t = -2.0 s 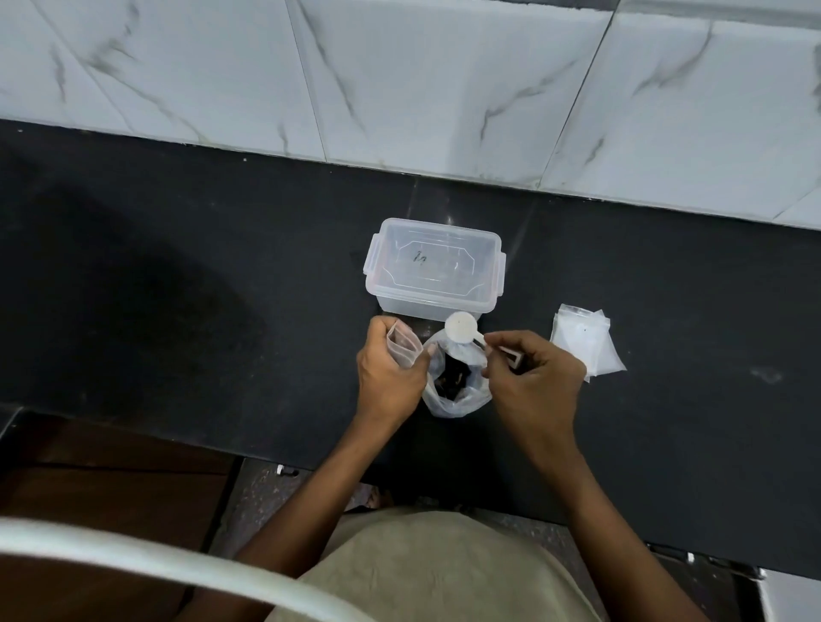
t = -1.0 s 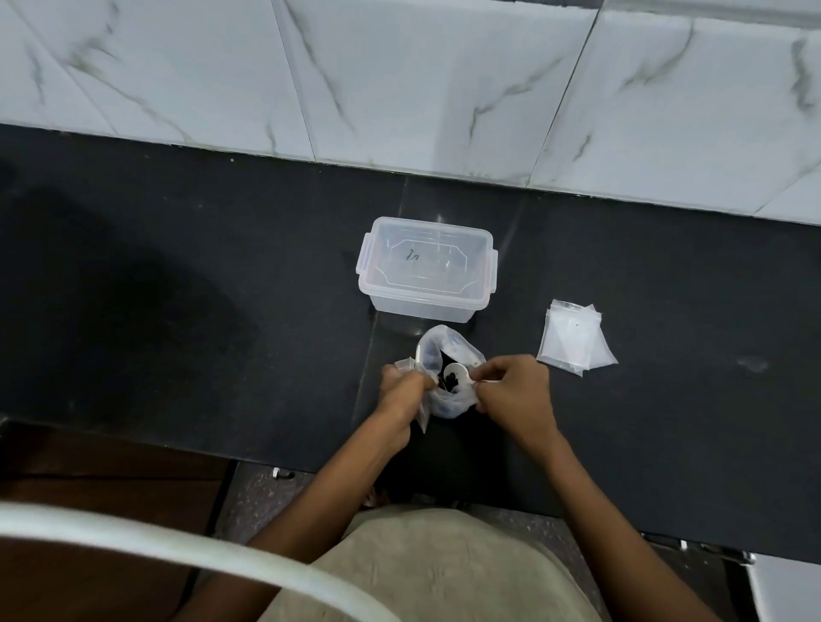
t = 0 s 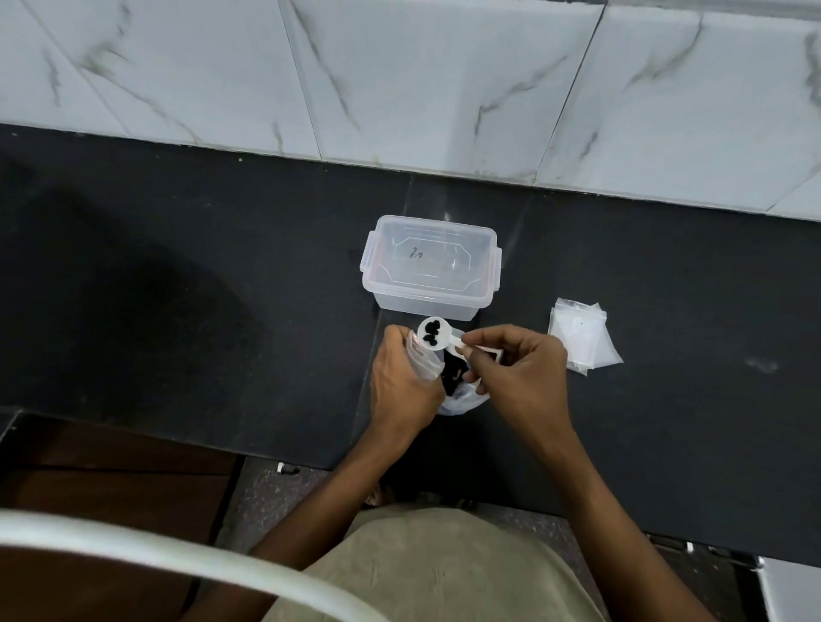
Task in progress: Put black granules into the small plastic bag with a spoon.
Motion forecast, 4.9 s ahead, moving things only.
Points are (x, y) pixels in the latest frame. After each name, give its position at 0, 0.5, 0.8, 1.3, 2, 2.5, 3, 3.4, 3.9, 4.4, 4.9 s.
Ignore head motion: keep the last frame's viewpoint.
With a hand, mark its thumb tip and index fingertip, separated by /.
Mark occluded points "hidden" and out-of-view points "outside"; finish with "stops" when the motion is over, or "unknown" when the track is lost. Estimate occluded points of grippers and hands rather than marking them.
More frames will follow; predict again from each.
white plastic measuring spoon: (450, 340) (433, 340) (450, 338) (467, 377) (463, 367) (459, 359) stops
small clear zip bag: (423, 360) (420, 355) (419, 352) (402, 362) (427, 366) (421, 315) (355, 291) (356, 283) (354, 287) (336, 298) (322, 305)
left hand: (440, 359)/(416, 345) (442, 351)/(416, 335) (451, 343)/(416, 334) (436, 361)/(395, 347) (450, 348)/(420, 354) (412, 344)/(402, 329) (331, 292)/(334, 287) (334, 301)/(327, 288) (338, 304)/(336, 278) (327, 290)/(325, 283) (319, 288)/(315, 285)
right hand: (468, 348)/(464, 340) (473, 357)/(453, 357) (480, 356)/(472, 341) (482, 387)/(472, 377) (440, 390)/(441, 384) (432, 314)/(433, 321) (363, 298)/(359, 298) (360, 291)/(358, 294) (354, 296)/(360, 301) (344, 284)/(344, 285) (327, 289)/(330, 291)

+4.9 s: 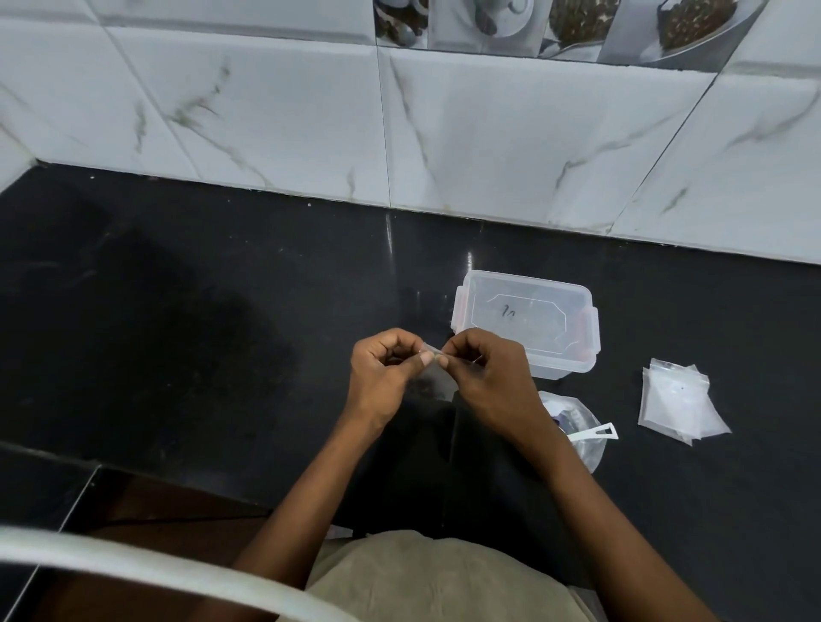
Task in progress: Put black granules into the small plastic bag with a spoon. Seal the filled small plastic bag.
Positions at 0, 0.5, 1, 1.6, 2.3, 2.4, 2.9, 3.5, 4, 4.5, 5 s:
small clear zip bag: (435, 375) (434, 374) (438, 371) (425, 379) (417, 394) (410, 391) (390, 391) (391, 387) (393, 396) stops
left hand: (429, 355)/(429, 355) (426, 348)/(431, 351) (425, 348)/(429, 349) (417, 368)/(413, 369) (404, 371)/(417, 372) (391, 368)/(400, 368) (375, 373)/(381, 377) (379, 405)/(383, 395) (512, 399)/(523, 393) (641, 425)/(647, 408) (634, 424)/(643, 408)
right hand: (439, 357)/(442, 359) (439, 355)/(445, 358) (451, 358)/(458, 364) (443, 366)/(449, 370) (419, 384)/(428, 387) (414, 380)/(421, 387) (414, 375)/(414, 382) (396, 408)/(398, 394) (551, 404)/(542, 393) (680, 416)/(690, 396) (669, 421)/(698, 373)

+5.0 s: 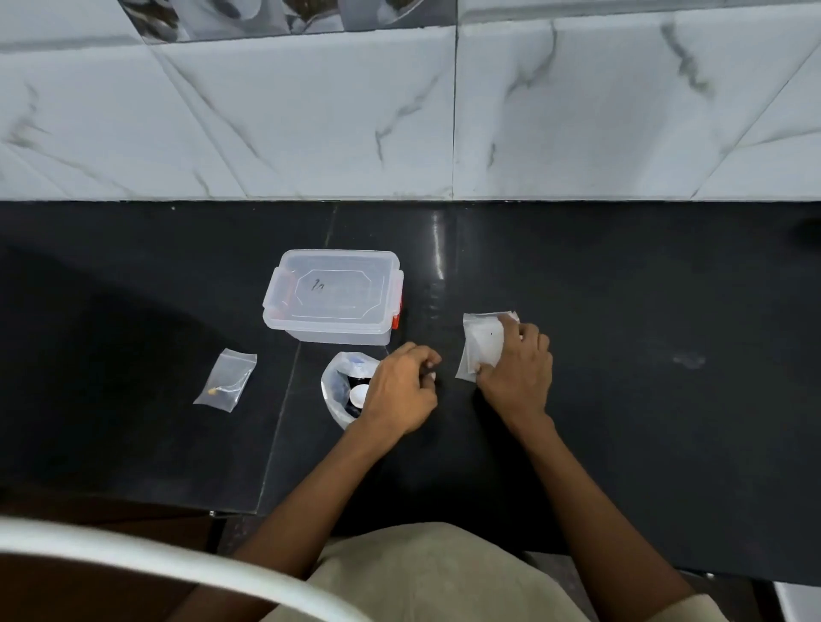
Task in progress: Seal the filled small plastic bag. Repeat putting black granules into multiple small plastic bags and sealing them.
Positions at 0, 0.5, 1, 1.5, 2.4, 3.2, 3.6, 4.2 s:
small clear zip bag: (489, 344) (423, 351) (374, 378) (325, 366) (301, 389) (323, 403) stops
left hand: (427, 376)/(438, 360) (419, 346)/(405, 316) (378, 364)/(374, 364) (345, 393)/(338, 347) (322, 399)/(307, 380) (341, 397)/(325, 387) (330, 402)/(332, 387) (327, 397)/(327, 383)
right hand: (482, 369)/(505, 320) (437, 358)/(440, 345) (393, 365)/(385, 354) (355, 361)/(348, 358) (381, 395)/(387, 383) (379, 403)/(381, 405) (371, 405)/(373, 407) (381, 409)/(375, 400)

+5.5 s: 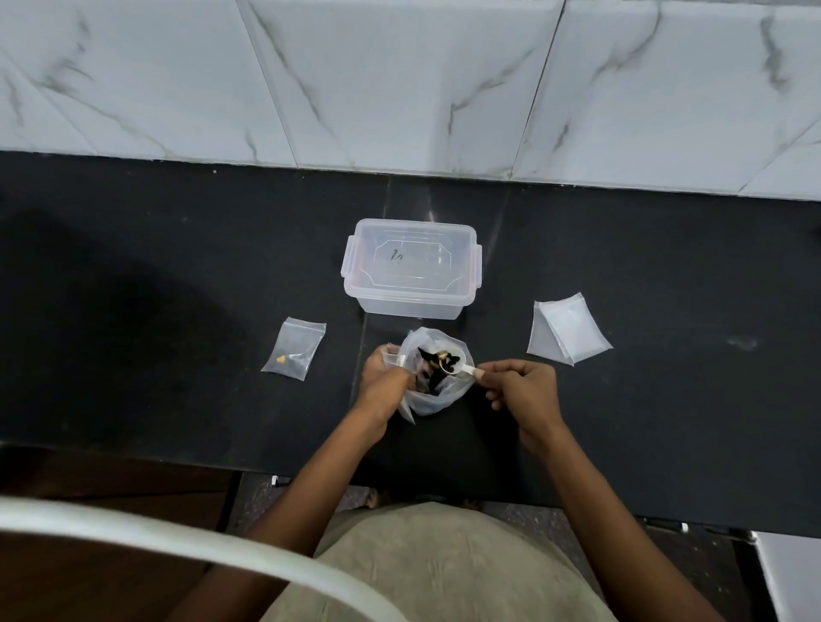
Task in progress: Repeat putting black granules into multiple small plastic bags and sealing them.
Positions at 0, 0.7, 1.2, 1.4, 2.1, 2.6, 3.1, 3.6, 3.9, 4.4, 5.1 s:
white plastic measuring spoon: (464, 368) (457, 351) (424, 347) (419, 336) (423, 330) (450, 362) (448, 371) (450, 373) (448, 375) (448, 369) (409, 339)
small clear zip bag: (400, 375) (394, 351) (407, 348) (403, 342) (404, 338) (369, 356) (402, 385) (397, 383) (395, 381) (385, 359) (402, 349)
left hand: (414, 373)/(413, 357) (412, 358)/(393, 328) (433, 356)/(415, 323) (432, 349)/(412, 322) (437, 341)/(413, 320) (383, 355)/(369, 345) (428, 389)/(410, 375) (411, 375)/(424, 371) (403, 385)/(415, 367) (404, 366)/(378, 356) (426, 352)/(404, 330)
right hand: (477, 377)/(479, 377) (474, 361)/(474, 359) (443, 358)/(439, 348) (455, 347)/(450, 350) (445, 345)/(447, 335) (461, 368)/(459, 365) (458, 382)/(451, 372) (462, 382)/(455, 374) (460, 382)/(458, 375) (461, 372)/(465, 373) (443, 356)/(437, 355)

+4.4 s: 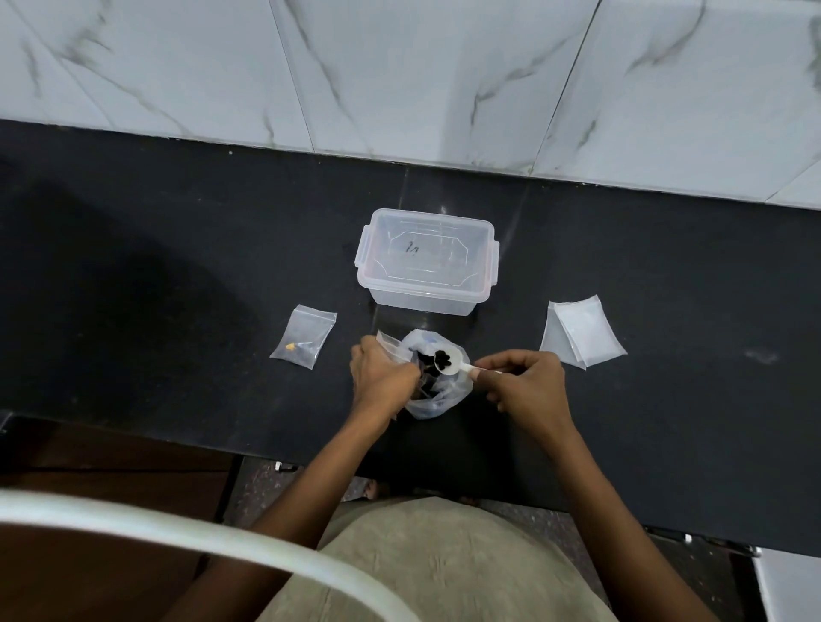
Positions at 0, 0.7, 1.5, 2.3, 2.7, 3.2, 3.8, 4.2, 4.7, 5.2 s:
white plastic measuring spoon: (462, 367) (427, 335) (467, 342) (450, 359) stops
small clear zip bag: (395, 353) (414, 344) (392, 335) (419, 330) (424, 287) (410, 221) (419, 233) (427, 239) (419, 236) (256, 175)
left hand: (414, 361)/(388, 349) (438, 348)/(418, 325) (425, 337)/(388, 323) (426, 314)/(412, 316) (412, 247)/(422, 260) (397, 184)/(397, 189) (409, 199)/(413, 198) (415, 209)/(419, 203) (400, 204)/(411, 207) (224, 156)/(227, 155)
right hand: (473, 371)/(476, 372) (457, 354)/(451, 352) (483, 348)/(484, 348) (448, 336)/(450, 322) (439, 266)/(433, 262) (437, 191)/(439, 193) (430, 203)/(435, 206) (430, 214)/(436, 214) (423, 219)/(432, 218) (519, 223)/(529, 228)

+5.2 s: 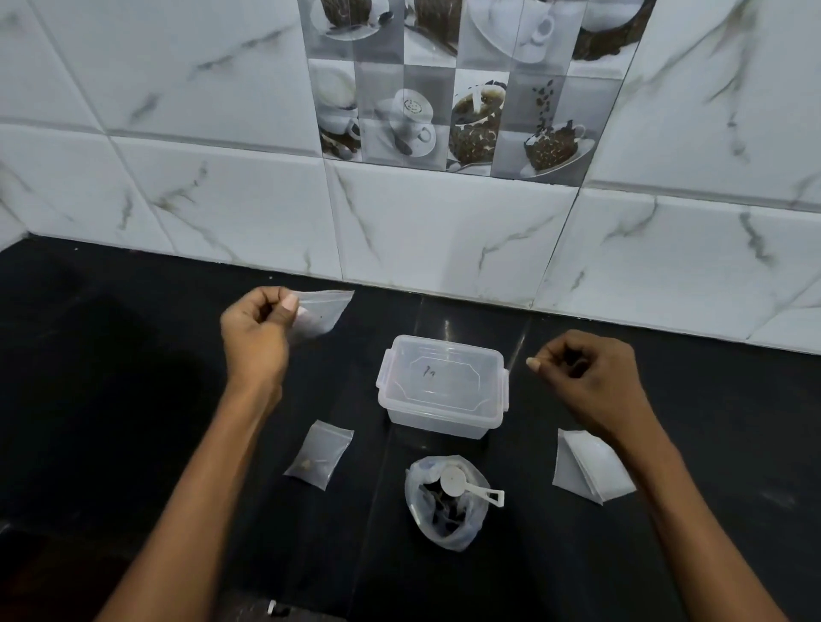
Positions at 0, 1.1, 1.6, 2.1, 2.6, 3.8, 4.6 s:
small clear zip bag: (314, 315) (402, 371) (347, 446) (320, 465) (330, 458) stops
left hand: (289, 298)/(294, 300) (372, 341)/(381, 344) (326, 418)/(331, 423) (296, 445)/(298, 441) (322, 438)/(323, 418) (581, 474)/(578, 443) (583, 478)/(572, 437)
right hand: (531, 362)/(540, 369) (430, 364)/(429, 360) (373, 433)/(374, 440) (348, 439)/(337, 432) (359, 444)/(354, 430) (606, 459)/(619, 445) (612, 452)/(613, 447)

